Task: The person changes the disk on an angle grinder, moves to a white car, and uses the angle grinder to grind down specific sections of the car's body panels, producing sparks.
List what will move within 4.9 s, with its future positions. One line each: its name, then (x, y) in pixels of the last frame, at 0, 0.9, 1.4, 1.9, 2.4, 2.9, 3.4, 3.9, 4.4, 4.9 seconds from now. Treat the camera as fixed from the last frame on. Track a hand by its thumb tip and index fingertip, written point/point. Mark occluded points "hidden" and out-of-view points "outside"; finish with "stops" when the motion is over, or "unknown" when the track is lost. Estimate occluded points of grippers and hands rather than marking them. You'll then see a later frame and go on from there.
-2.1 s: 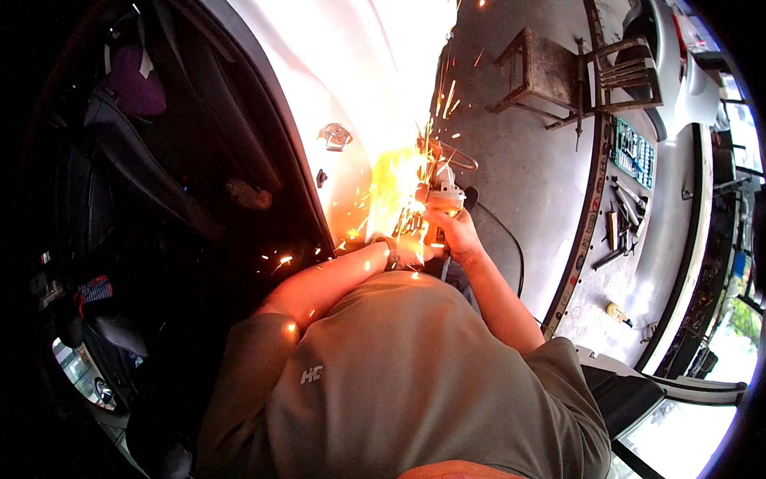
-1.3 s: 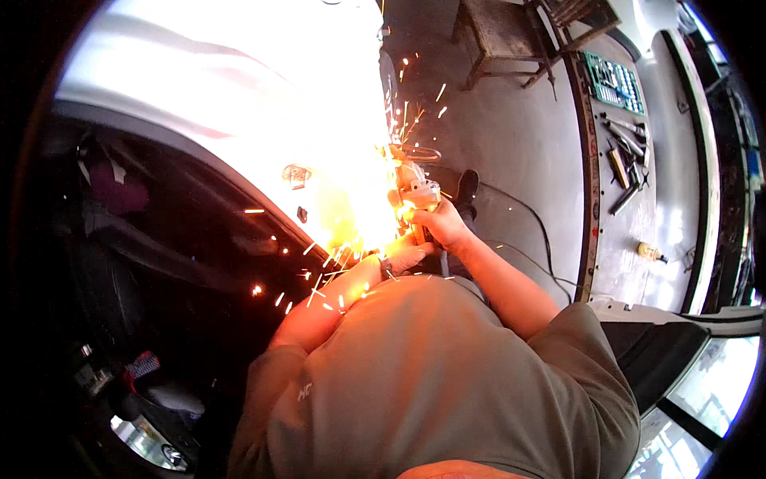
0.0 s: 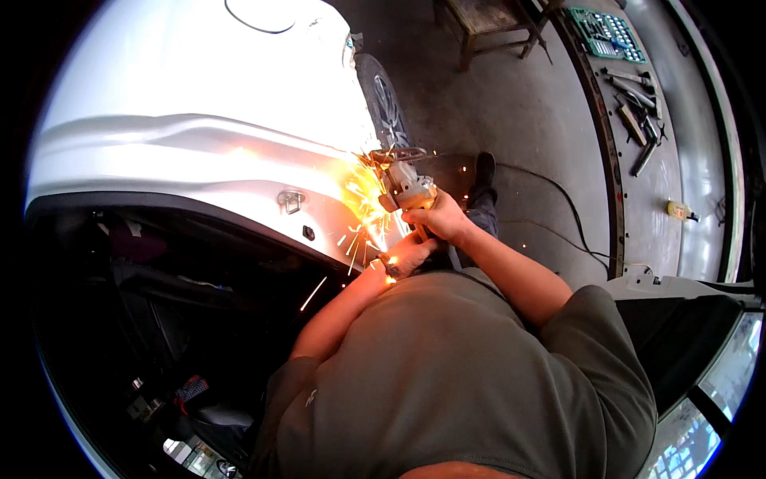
orange and grey angle grinder: (419, 205) (429, 202) (436, 200) (437, 199) (437, 197) (434, 198) (430, 200) stops
left hand: (445, 245)/(450, 235) (450, 241)/(455, 233) (460, 243)/(465, 231) (460, 243)/(465, 228) (462, 240)/(467, 231) (456, 242)/(464, 231) (455, 241)/(463, 231) (450, 241)/(458, 233) (445, 241)/(449, 237) (448, 240)/(457, 229)
right hand: (407, 216)/(408, 197) (415, 218)/(413, 205) (421, 216)/(421, 204) (419, 212)/(419, 202) (422, 210)/(423, 204) (419, 210)/(420, 206) (415, 212)/(413, 200) (410, 212)/(407, 200) (410, 214)/(408, 201) (412, 214)/(413, 204)

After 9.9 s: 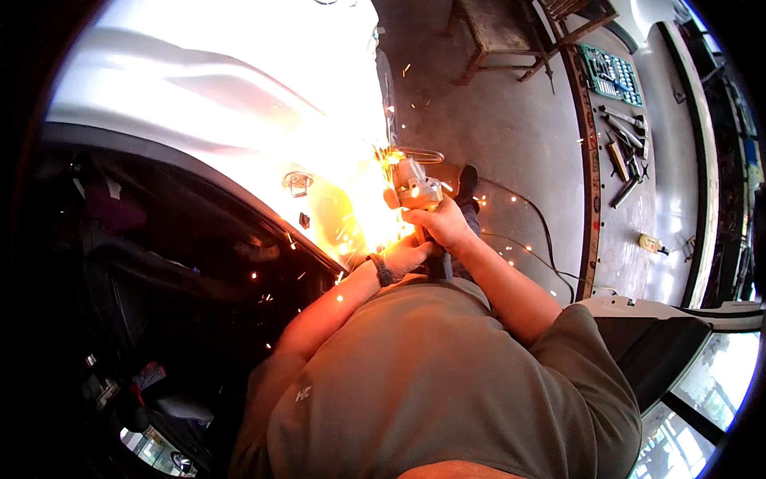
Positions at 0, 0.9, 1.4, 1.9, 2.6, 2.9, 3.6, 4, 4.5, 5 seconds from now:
orange and grey angle grinder: (423, 205) (425, 204) (424, 204) (428, 203) (443, 204) (442, 203) (436, 204) (434, 203) (429, 203) (424, 202)
left hand: (436, 246)/(442, 243) (438, 248)/(444, 243) (437, 246)/(442, 243) (438, 244)/(445, 239) (457, 251)/(458, 235) (458, 249)/(461, 237) (451, 246)/(457, 240) (448, 248)/(455, 241) (444, 240)/(449, 230) (435, 242)/(440, 235)
right hand: (409, 214)/(407, 199) (410, 213)/(410, 201) (408, 212)/(408, 199) (409, 213)/(409, 200) (426, 218)/(425, 211) (425, 216)/(426, 208) (420, 212)/(418, 207) (417, 213)/(416, 204) (411, 212)/(411, 200) (408, 211)/(409, 197)

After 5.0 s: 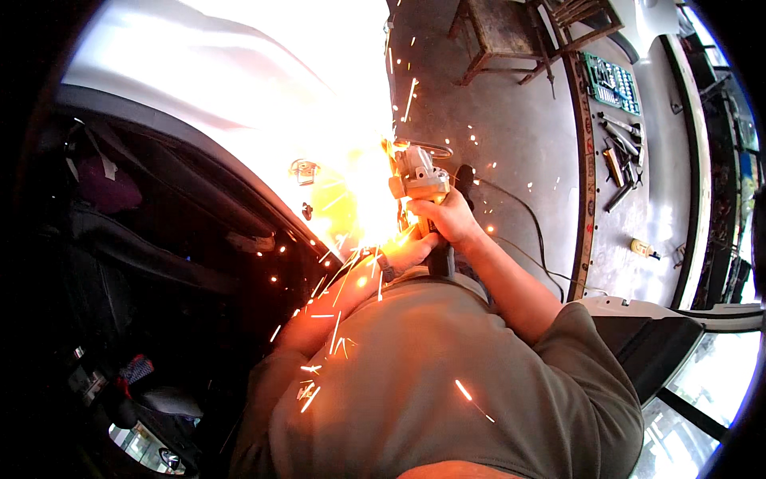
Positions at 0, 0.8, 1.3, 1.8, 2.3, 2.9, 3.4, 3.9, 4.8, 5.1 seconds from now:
orange and grey angle grinder: (427, 198) (435, 200) (434, 200) (432, 200) (426, 202) (426, 198) (427, 201) (429, 200) (525, 166) (548, 119)
left hand: (437, 238)/(441, 231) (457, 246)/(462, 236) (456, 247)/(461, 240) (455, 247)/(461, 241) (452, 243)/(456, 240) (448, 240)/(457, 231) (443, 243)/(450, 237) (441, 240)/(449, 233) (474, 233)/(472, 199) (386, 255)/(384, 248)
right hand: (413, 205)/(414, 192) (429, 213)/(427, 207) (430, 209)/(430, 205) (428, 210)/(428, 206) (424, 208)/(421, 204) (422, 204)/(419, 199) (418, 208)/(417, 198) (416, 205)/(417, 197) (535, 155)/(520, 153) (556, 110)/(547, 107)

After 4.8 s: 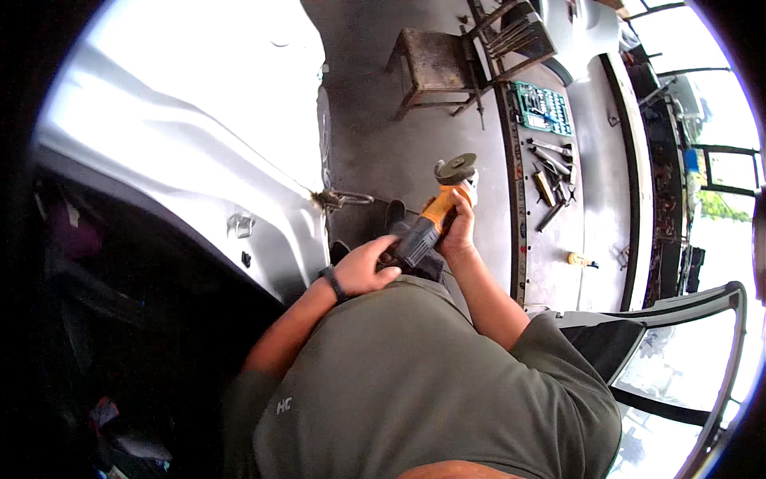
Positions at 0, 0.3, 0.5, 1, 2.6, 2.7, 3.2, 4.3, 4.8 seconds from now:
orange and grey angle grinder: (440, 207) (470, 154) (465, 111) (441, 65) (439, 51) stops
metal pulling clamp with loop handle: (348, 198) (348, 198) (348, 198) (348, 198) (344, 200) (343, 199) (344, 198) (341, 186) (329, 164)
left hand: (399, 271)/(396, 238) (321, 294)/(319, 288) (333, 333)/(326, 335) (431, 326)/(417, 342) (449, 275)/(448, 283) (447, 272)/(446, 280) (417, 259)/(414, 270) (429, 264)/(426, 274) (427, 266)/(426, 275)
right hand: (455, 192)/(442, 191) (478, 146)/(471, 144) (465, 110)/(464, 112) (434, 70)/(441, 73) (366, 206)/(368, 192) (366, 206)/(368, 192) (371, 199)/(369, 192) (368, 184)/(367, 179) (341, 161)/(346, 154)

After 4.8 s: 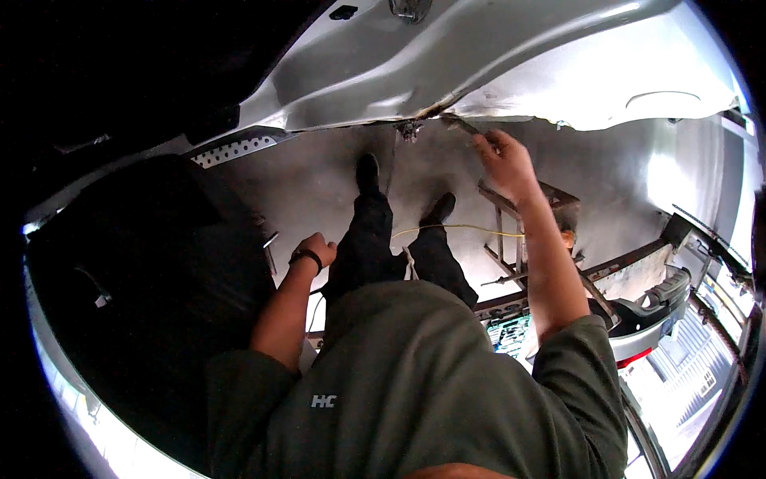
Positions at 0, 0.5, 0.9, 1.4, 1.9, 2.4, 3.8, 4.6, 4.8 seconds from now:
orange and grey angle grinder: (567, 238) (567, 238) (567, 238) (567, 238) (567, 238) (567, 238) (567, 238) (558, 239) (547, 240)
metal pulling clamp with loop handle: (468, 128) (482, 221) (520, 237) (531, 228) (532, 247) (533, 250) (534, 261) hidden hidden
white car door: (108, 347) (108, 347) (108, 347) (194, 428) (140, 334) (129, 58) (89, 67) hidden (73, 118)
left hand: (331, 245)/(318, 243) (334, 248)/(323, 244) (368, 267)/(354, 270) (318, 364)/(308, 360) (352, 329)/(338, 315) (413, 176)/(410, 147) outside outside outside
right hand: (470, 143)/(474, 148) (485, 235)/(487, 236) (523, 245)/(517, 250) (538, 238)/(535, 243) (539, 257)/(537, 264) (535, 260)/(533, 266) (539, 267)/(533, 266) (550, 227)/(547, 227) (537, 235)/(535, 233)

